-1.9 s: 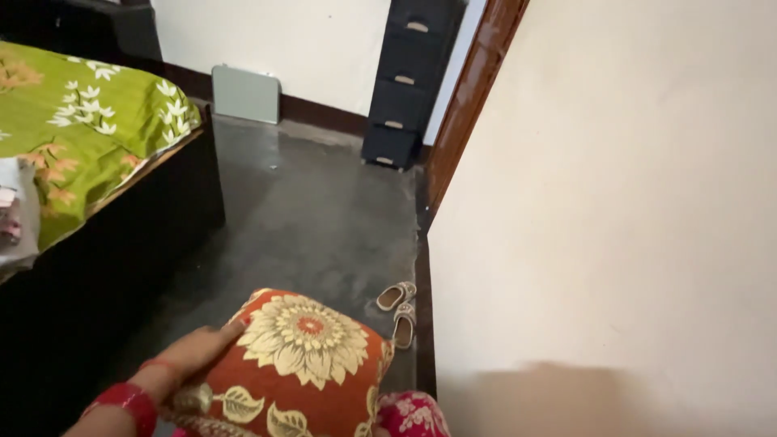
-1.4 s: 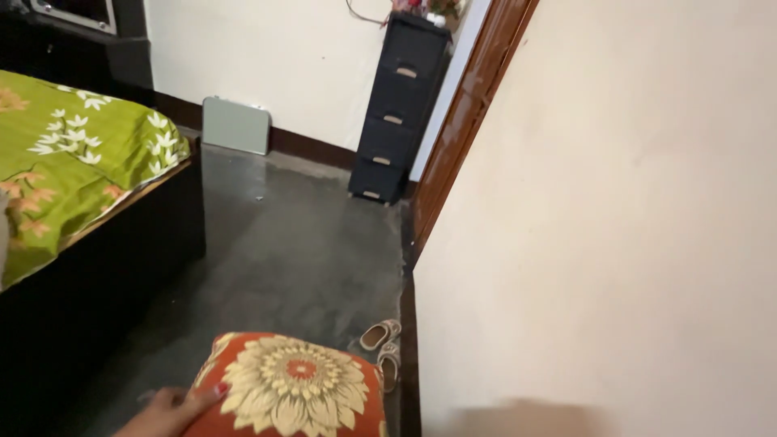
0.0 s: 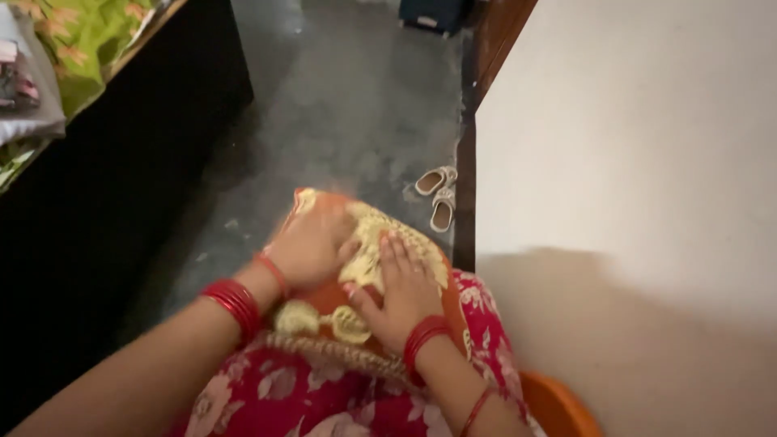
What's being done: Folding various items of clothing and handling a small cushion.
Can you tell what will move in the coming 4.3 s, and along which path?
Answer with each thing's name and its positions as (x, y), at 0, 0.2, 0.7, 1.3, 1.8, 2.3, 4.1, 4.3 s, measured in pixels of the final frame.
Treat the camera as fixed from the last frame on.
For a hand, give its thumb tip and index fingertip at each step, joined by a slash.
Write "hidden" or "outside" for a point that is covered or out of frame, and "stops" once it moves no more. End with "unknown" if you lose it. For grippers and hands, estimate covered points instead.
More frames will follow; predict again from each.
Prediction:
orange cushion with cream flower pattern: (358, 279) (351, 284) (347, 294) (348, 306) (351, 299) (364, 297) (375, 268) (375, 267)
left hand: (347, 225)/(336, 199) (335, 200)/(330, 176) (357, 243)/(359, 209) (355, 225)/(348, 182) (348, 249)/(336, 220) (358, 264)/(349, 218) (417, 279)/(405, 248) (375, 256)/(360, 224)
right hand: (348, 292)/(386, 240) (348, 289)/(386, 239) (349, 294)/(381, 247) (349, 303)/(379, 259) (348, 312)/(372, 268) (363, 309)/(389, 260) unknown

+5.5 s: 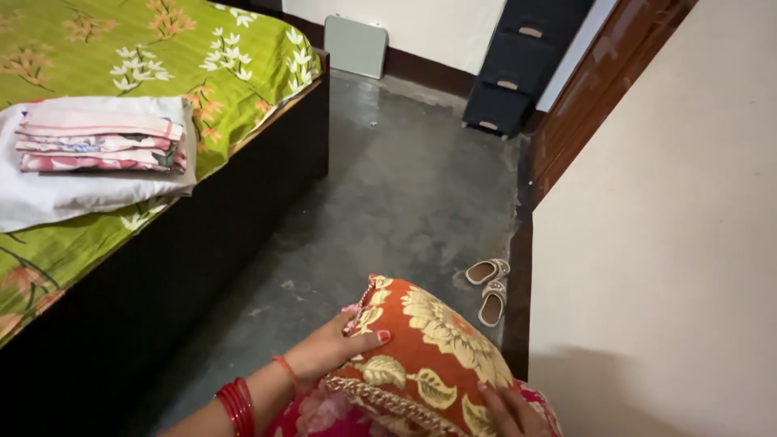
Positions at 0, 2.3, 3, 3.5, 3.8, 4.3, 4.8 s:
orange cushion with cream flower pattern: (427, 358) hidden (216, 198) (192, 256) (170, 256) (117, 258) (117, 258)

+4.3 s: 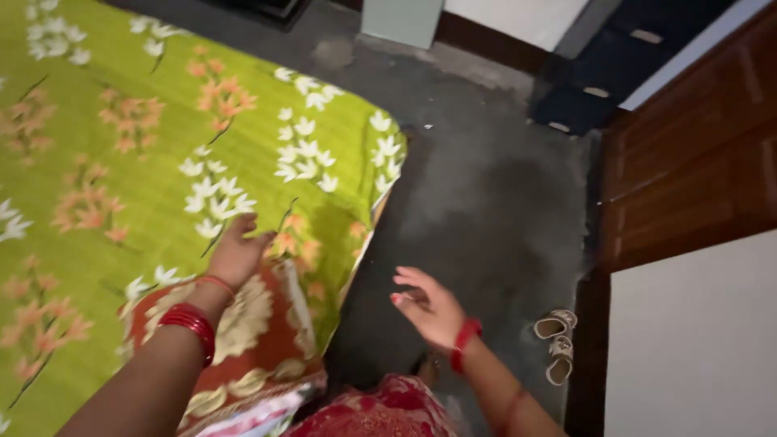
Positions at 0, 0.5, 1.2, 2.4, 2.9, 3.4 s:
left hand: (269, 234)/(253, 216) (317, 113)/(323, 116) (372, 26)/(369, 32) outside outside (284, 47)/(280, 55)
right hand: (398, 299)/(401, 270) (538, 183)/(535, 163) (558, 82)/(554, 70) (437, 27)/(427, 22) outside (350, 13)/(343, 15)

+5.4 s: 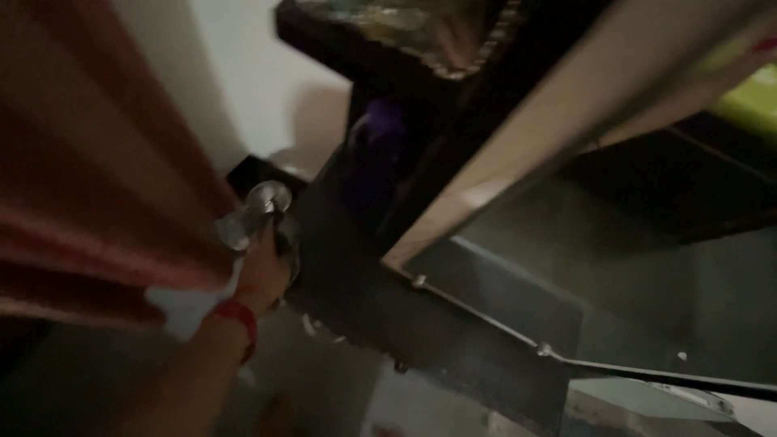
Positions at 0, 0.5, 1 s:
grey checked dusting cloth: (265, 233) outside outside
left hand: (285, 262)/(271, 224) outside outside

